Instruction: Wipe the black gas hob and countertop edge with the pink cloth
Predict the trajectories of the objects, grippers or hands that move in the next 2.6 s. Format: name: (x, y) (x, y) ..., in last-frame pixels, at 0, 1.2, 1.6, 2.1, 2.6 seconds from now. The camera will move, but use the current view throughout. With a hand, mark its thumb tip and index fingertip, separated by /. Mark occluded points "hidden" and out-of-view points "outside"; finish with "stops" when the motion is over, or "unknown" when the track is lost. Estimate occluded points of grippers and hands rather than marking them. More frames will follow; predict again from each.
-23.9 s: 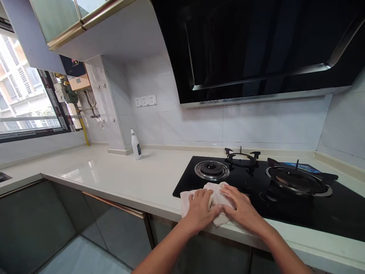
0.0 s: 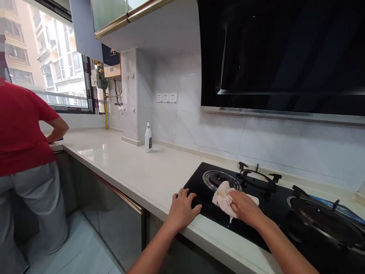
pale pink cloth: (230, 200) (292, 256) (208, 217) (254, 241) (208, 216)
left hand: (199, 205)/(196, 197) (201, 203)/(196, 196) (195, 197)/(196, 196) stops
right hand: (229, 204)/(230, 201) (278, 254)/(281, 245) (208, 228)/(212, 213) (264, 257)/(259, 240) (203, 226)/(208, 211)

